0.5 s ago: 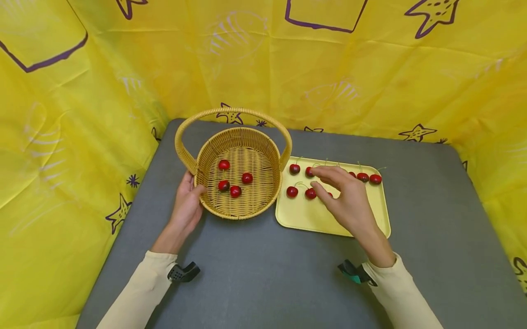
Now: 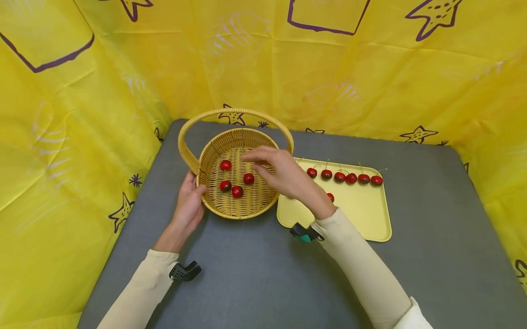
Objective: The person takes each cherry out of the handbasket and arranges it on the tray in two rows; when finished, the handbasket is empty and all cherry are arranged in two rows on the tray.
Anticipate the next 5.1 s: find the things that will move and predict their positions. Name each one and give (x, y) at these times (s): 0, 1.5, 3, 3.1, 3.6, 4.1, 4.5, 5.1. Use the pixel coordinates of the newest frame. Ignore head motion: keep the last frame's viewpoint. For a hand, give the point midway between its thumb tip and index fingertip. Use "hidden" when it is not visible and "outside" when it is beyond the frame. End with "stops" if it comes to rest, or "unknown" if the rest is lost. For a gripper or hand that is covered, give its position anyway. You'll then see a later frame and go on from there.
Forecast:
red cherry: (249, 179) (227, 186) (344, 197) stops
right hand: (244, 162) (223, 186) (345, 200) (344, 200) (345, 202) (345, 202) (345, 202) (338, 188)

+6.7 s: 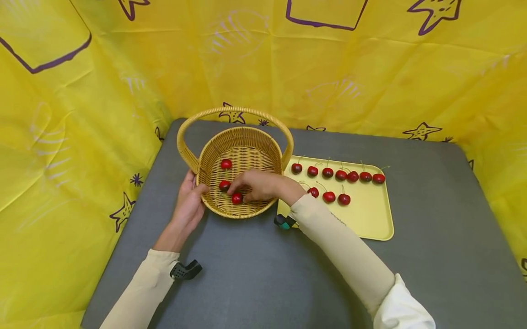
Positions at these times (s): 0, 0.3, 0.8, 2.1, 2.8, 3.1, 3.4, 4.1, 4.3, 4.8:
red cherry: (237, 198) (235, 197) (237, 185) (364, 198) (359, 200) stops
right hand: (232, 199) (229, 198) (232, 186) (363, 201) (358, 201) (357, 201) (358, 201) (358, 199) (360, 191) (296, 168)

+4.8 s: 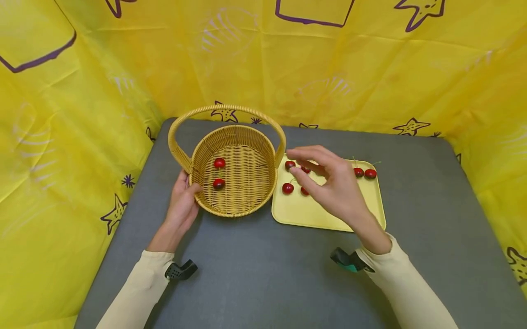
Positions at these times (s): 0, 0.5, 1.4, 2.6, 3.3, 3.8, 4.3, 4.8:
red cherry: (218, 184) (218, 184) (218, 184) (305, 184) (369, 194) (364, 195) (361, 197) (360, 197)
right hand: (288, 165) (218, 164) (213, 183) (306, 189) (370, 196) (365, 197) stops

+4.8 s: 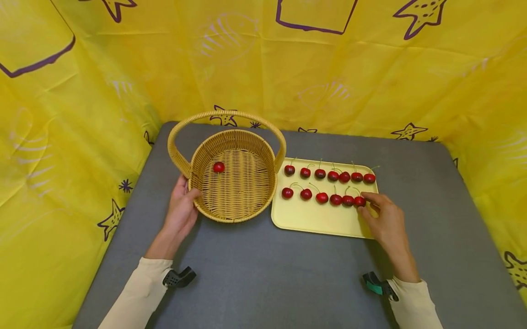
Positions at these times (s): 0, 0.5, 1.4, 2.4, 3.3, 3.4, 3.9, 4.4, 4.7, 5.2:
red cherry: (218, 167) (218, 167) (218, 167) (217, 157) (217, 159) (216, 159) (208, 165) stops
right hand: (361, 202) (357, 191) (216, 174) (216, 162) (221, 154) (219, 155) (205, 162) (204, 167) stops

